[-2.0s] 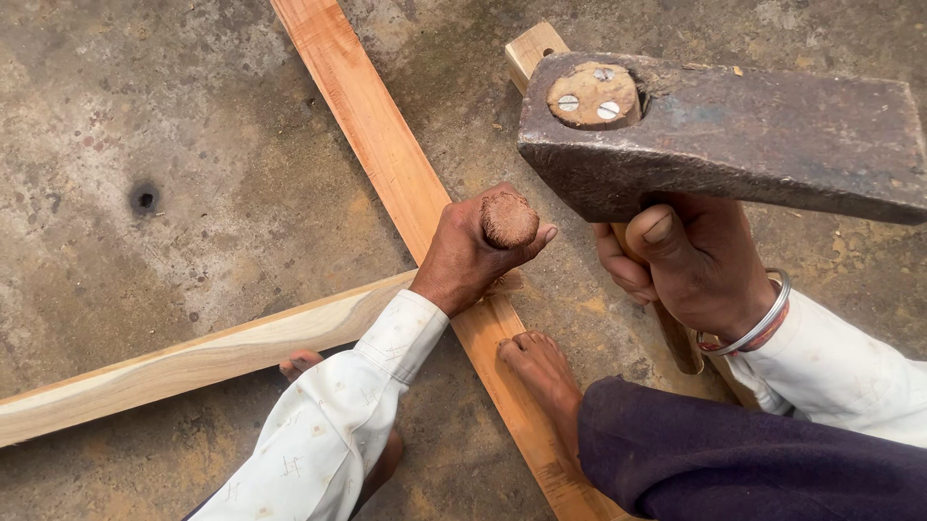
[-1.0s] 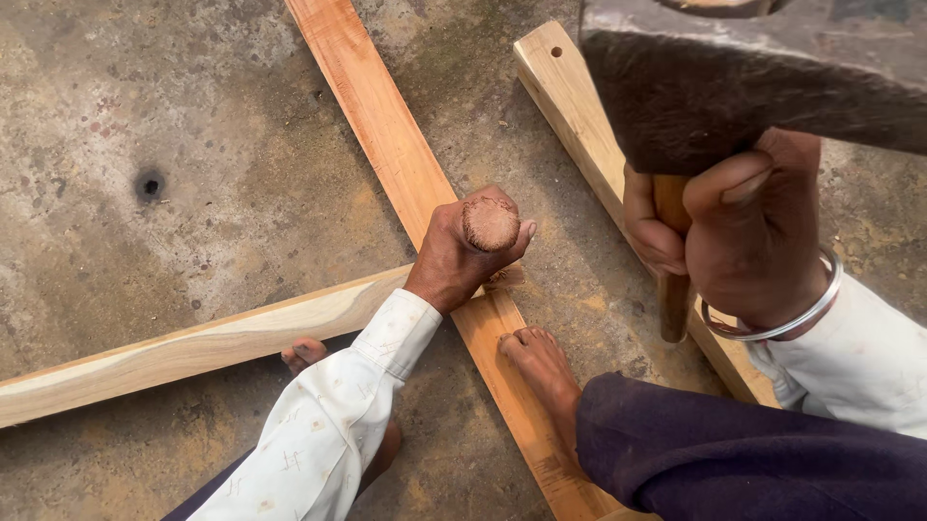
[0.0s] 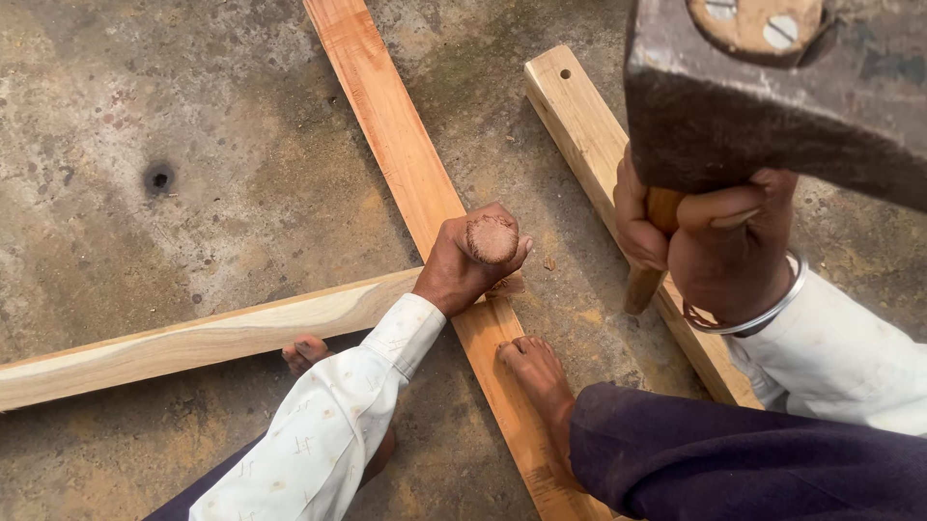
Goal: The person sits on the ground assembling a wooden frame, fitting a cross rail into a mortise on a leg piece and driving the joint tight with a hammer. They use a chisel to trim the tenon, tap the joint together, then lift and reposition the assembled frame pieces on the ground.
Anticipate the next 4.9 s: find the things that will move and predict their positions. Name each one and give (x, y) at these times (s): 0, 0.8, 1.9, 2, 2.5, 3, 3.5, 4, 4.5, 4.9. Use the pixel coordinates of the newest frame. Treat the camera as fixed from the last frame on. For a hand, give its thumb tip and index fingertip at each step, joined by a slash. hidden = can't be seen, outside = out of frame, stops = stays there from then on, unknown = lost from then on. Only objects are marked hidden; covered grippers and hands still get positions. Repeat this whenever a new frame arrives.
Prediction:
iron adze hammer with wooden handle: (739, 116) (535, 213) (679, 260) (679, 259) (679, 254) (581, 226) (556, 221) (540, 216) (521, 212) (514, 230)
wooden-handled chisel: (491, 242) (484, 258) (524, 230) (525, 231) (533, 240) (504, 256) (488, 260) (477, 259) hidden hidden
left hand: (527, 249)/(510, 249) (513, 264)/(512, 246) (572, 260)/(538, 244) (572, 262)/(540, 245) (574, 263)/(545, 248) (549, 263)/(536, 245) (530, 264)/(521, 248) (520, 262)/(513, 241) (512, 255)/(506, 235) (519, 252)/(499, 239)
right hand: (575, 226)/(546, 221) (536, 274)/(526, 243) (596, 245)/(605, 266) (596, 243)/(606, 264) (592, 242)/(599, 260) (579, 279)/(573, 253) (553, 281)/(548, 249) (543, 278)/(535, 243) (521, 271)/(515, 237) (531, 266)/(531, 223)

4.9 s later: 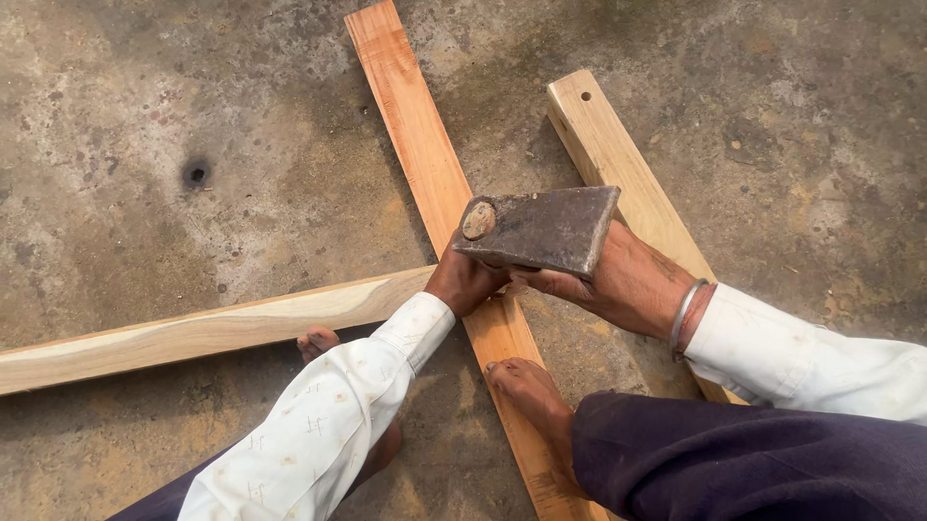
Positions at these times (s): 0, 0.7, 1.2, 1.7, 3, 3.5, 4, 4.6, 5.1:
iron adze hammer with wooden handle: (533, 234) (540, 215) (647, 198) (661, 198) (549, 196) (544, 207) (534, 215) (600, 235) (653, 306)
wooden-handled chisel: hidden (484, 254) (490, 226) (514, 238) (485, 249) (487, 259) (481, 259) (471, 224) (506, 238)
left hand: (534, 260)/(516, 247) (524, 261)/(518, 243) (543, 240)/(513, 237) (555, 255)/(529, 248) (523, 263)/(513, 247) (524, 259)/(512, 252) (513, 261)/(504, 253) (513, 228)/(498, 228) (555, 261)/(522, 253)
right hand: (547, 269)/(549, 229) (525, 268)/(525, 239) (585, 240)/(595, 259) (603, 244)/(606, 262) (495, 370)/(502, 384) (496, 368)/(503, 381) (494, 370)/(499, 379) (540, 274)/(541, 250) (542, 308)/(545, 318)

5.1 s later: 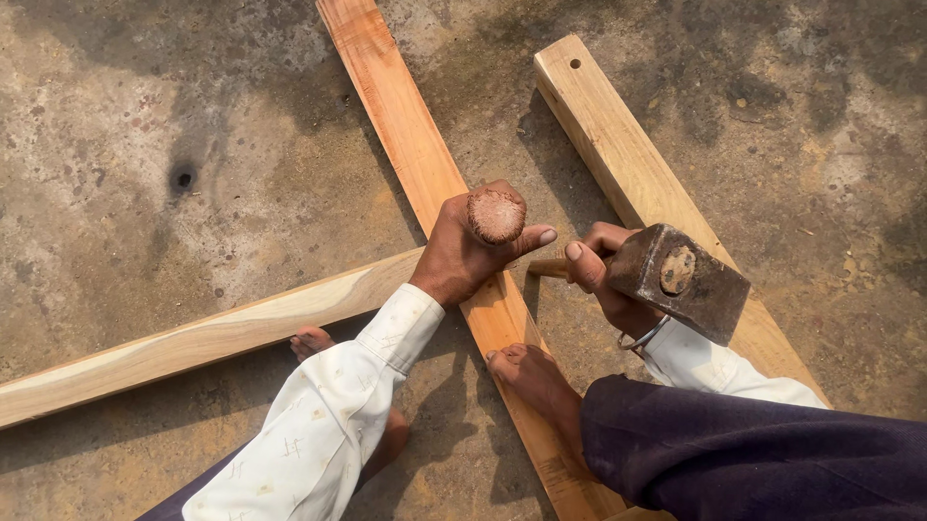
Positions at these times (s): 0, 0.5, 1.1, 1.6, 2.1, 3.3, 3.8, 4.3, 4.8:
iron adze hammer with wooden handle: (659, 278) (655, 273) (661, 268) (665, 207) (613, 226) (632, 176) (571, 213) (637, 208) (531, 250)
wooden-handled chisel: (495, 219) (501, 215) (516, 232) (511, 230) (496, 255) (476, 251) (434, 220) (469, 236) hidden
left hand: (548, 239)/(514, 232) (551, 239)/(514, 232) (561, 254)/(531, 246) (549, 249)/(534, 235) (531, 256)/(517, 246) (516, 259)/(502, 250) (491, 229)/(478, 219) (523, 245)/(497, 241) (502, 266)/(498, 254)
right hand: (542, 289)/(547, 298) (495, 357)/(504, 375) (490, 356)/(501, 371) (498, 358)/(508, 374) (498, 359)/(505, 368) (505, 356)/(508, 361) (537, 271)/(533, 244) (493, 365)/(490, 359) (496, 362)/(500, 367)

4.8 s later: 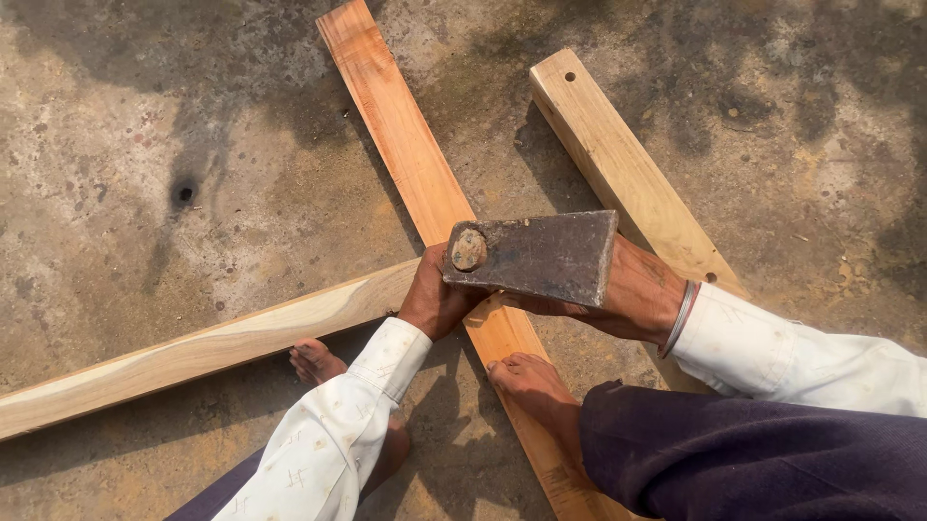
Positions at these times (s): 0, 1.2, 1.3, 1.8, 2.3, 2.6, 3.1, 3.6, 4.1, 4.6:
iron adze hammer with wooden handle: (532, 260) (652, 146) (554, 251) (510, 261) (507, 247) (612, 230) (653, 259) (649, 262) (638, 254) (621, 216)
wooden-handled chisel: hidden (461, 268) (459, 265) (450, 249) (440, 231) (434, 220) (453, 218) (482, 223) stops
left hand: (504, 278)/(500, 266) (505, 271)/(489, 267) (498, 272)/(486, 265) (494, 273)/(485, 262) (494, 266)/(489, 256) (491, 218)/(475, 226) (514, 224)/(479, 220) (521, 243)/(494, 235) (521, 247)/(494, 240) (512, 238)/(497, 229)
right hand: (498, 373)/(503, 378) (498, 365)/(504, 376) (497, 365)/(504, 374) (500, 370)/(502, 373) (491, 326)/(487, 313) (533, 269)/(540, 253) (559, 248)/(574, 262) (560, 243)/(573, 255) (494, 371)/(509, 394) (493, 374)/(500, 380)

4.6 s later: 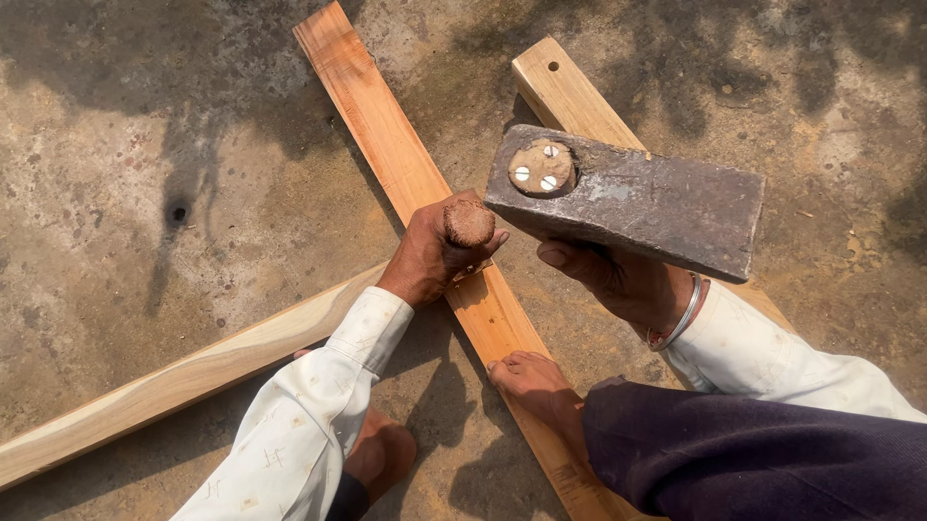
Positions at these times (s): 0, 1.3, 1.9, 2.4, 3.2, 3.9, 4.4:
iron adze hammer with wooden handle: (616, 204) (534, 183) (530, 255) (590, 228) (624, 245) (550, 199) (536, 189)
wooden-handled chisel: (468, 224) (436, 247) (412, 226) (388, 205) (440, 220) (425, 211) (432, 221)
left hand: (502, 237)/(487, 229) (469, 260)/(465, 235) (459, 268)/(453, 241) (451, 184)/(426, 192) (487, 232)/(460, 230) (467, 221)/(457, 212) (461, 231)/(446, 221)
right hand: (497, 372)/(506, 377) (498, 370)/(502, 371) (505, 378)/(501, 370) (505, 269)/(512, 242) (497, 371)/(502, 380) (511, 253)/(503, 227) (479, 256)/(468, 221)

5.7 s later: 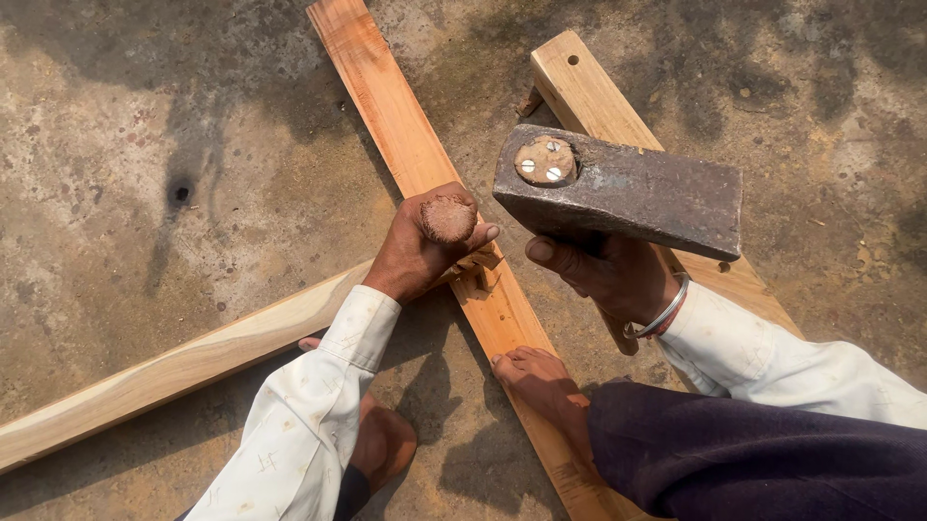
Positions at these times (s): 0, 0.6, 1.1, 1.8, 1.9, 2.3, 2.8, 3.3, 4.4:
iron adze hammer with wooden handle: (608, 197) (510, 238) (662, 243) (696, 237) (694, 239) (711, 232) (628, 188) (627, 195) (620, 175)
wooden-handled chisel: (448, 221) (412, 195) (376, 169) (440, 175) (439, 166) (534, 175) (561, 186) (557, 186) (557, 177)
left hand: (494, 233)/(471, 228) (487, 259)/(486, 241) (442, 164)/(415, 174) (492, 177)/(464, 170) (490, 179)/(463, 175) (557, 216)/(553, 173) (569, 222)/(568, 193) (568, 217)/(561, 194) (577, 209)/(569, 180)
right hand: (537, 251)/(545, 252) (505, 275)/(498, 242) (565, 238)/(588, 241) (599, 220)/(610, 232) (599, 220)/(610, 231) (614, 208)/(628, 222) (645, 182)/(631, 237) (639, 192)/(607, 238) (636, 172)/(613, 212)

